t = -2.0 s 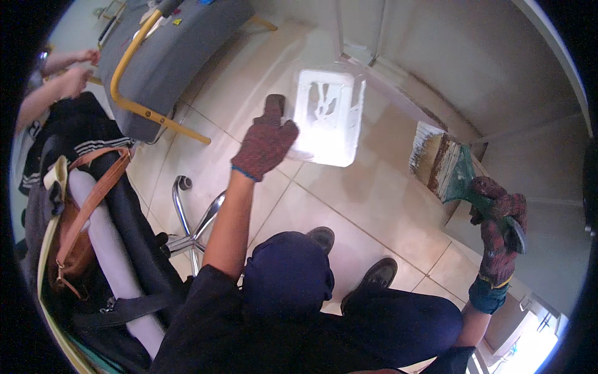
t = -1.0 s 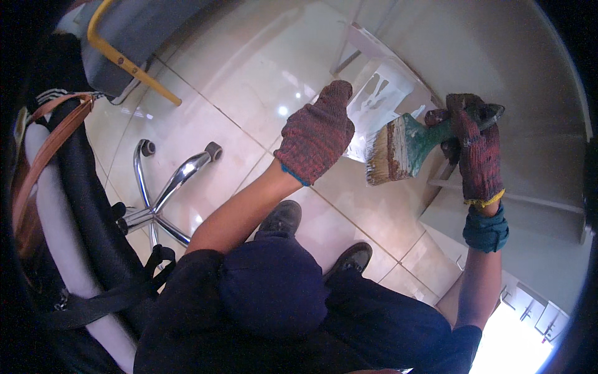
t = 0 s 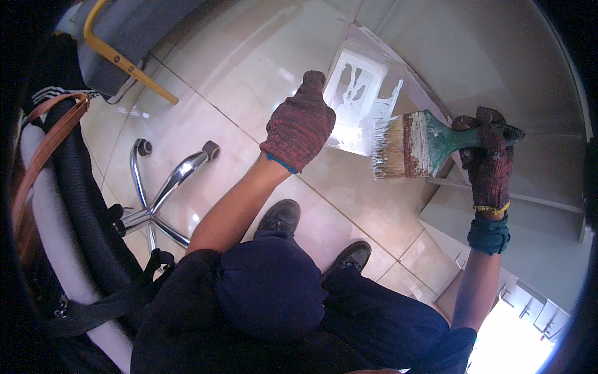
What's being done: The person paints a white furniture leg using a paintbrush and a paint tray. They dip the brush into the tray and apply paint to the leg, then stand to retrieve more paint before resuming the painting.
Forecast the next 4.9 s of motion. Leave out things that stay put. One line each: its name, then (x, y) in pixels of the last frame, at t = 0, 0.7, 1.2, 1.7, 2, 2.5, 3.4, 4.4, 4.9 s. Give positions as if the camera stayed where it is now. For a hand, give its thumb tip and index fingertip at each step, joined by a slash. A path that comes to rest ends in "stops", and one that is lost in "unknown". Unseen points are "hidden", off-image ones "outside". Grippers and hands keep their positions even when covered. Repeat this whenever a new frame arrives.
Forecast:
wide green-handled paintbrush: (435, 143) (440, 132) (465, 113) (460, 93) (463, 93) (460, 90) (456, 92) (475, 127) (460, 98)
clear plastic paint tray: (362, 99) (362, 98) (349, 91) (338, 90) (334, 91) stops
left hand: (321, 109)/(318, 85) (328, 105)/(318, 82) (318, 102)/(300, 80) (311, 106)/(292, 85) (308, 106)/(290, 85) stops
right hand: (483, 123)/(478, 109) (495, 122)/(485, 109) (510, 131)/(504, 114) (500, 107)/(491, 96) (506, 107)/(496, 96) (499, 103)/(492, 92) (495, 103)/(487, 95) (513, 136)/(507, 125) (494, 103)/(487, 98)

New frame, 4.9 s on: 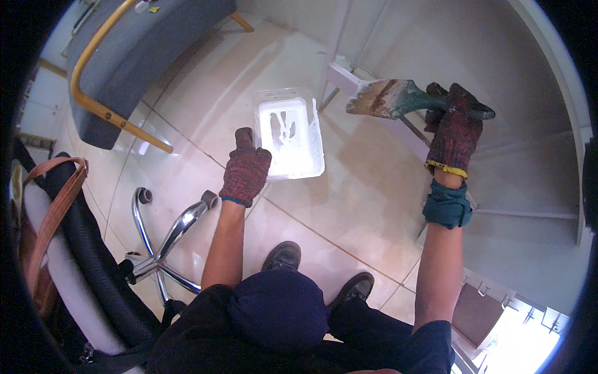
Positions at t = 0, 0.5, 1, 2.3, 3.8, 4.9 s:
wide green-handled paintbrush: (411, 99) (414, 103) (412, 98) (437, 124) (419, 99) (404, 154)
left hand: (261, 151)/(247, 135) (261, 153)/(246, 135) (260, 154)/(246, 137) (260, 153)/(246, 134) (263, 153)/(251, 134) (266, 146)/(256, 126)
right hand: (450, 90)/(443, 88) (452, 89)/(444, 89) (450, 85)/(441, 84) (476, 123)/(472, 114) (449, 103)/(455, 92) (463, 149)/(467, 125)

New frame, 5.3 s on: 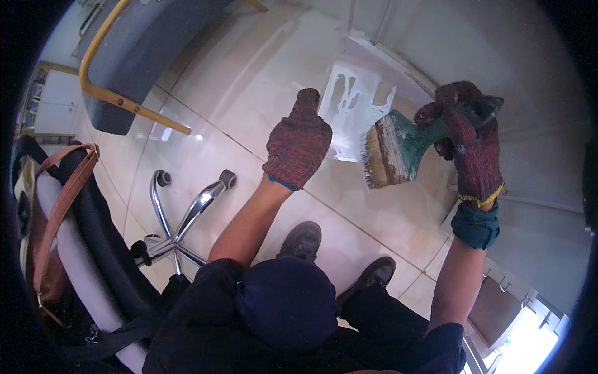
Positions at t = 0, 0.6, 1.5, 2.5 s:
wide green-handled paintbrush: (414, 142) (401, 135) (446, 141) (455, 131)
clear plastic paint tray: (355, 108) (367, 113) (347, 105) (347, 110)
left hand: (322, 123)/(315, 97) (335, 130)/(331, 104) (315, 123)/(303, 99) (309, 129)/(302, 106)
right hand: (446, 104)/(439, 93) (415, 89)/(410, 88) (498, 118)/(489, 106) (510, 112)/(500, 101)

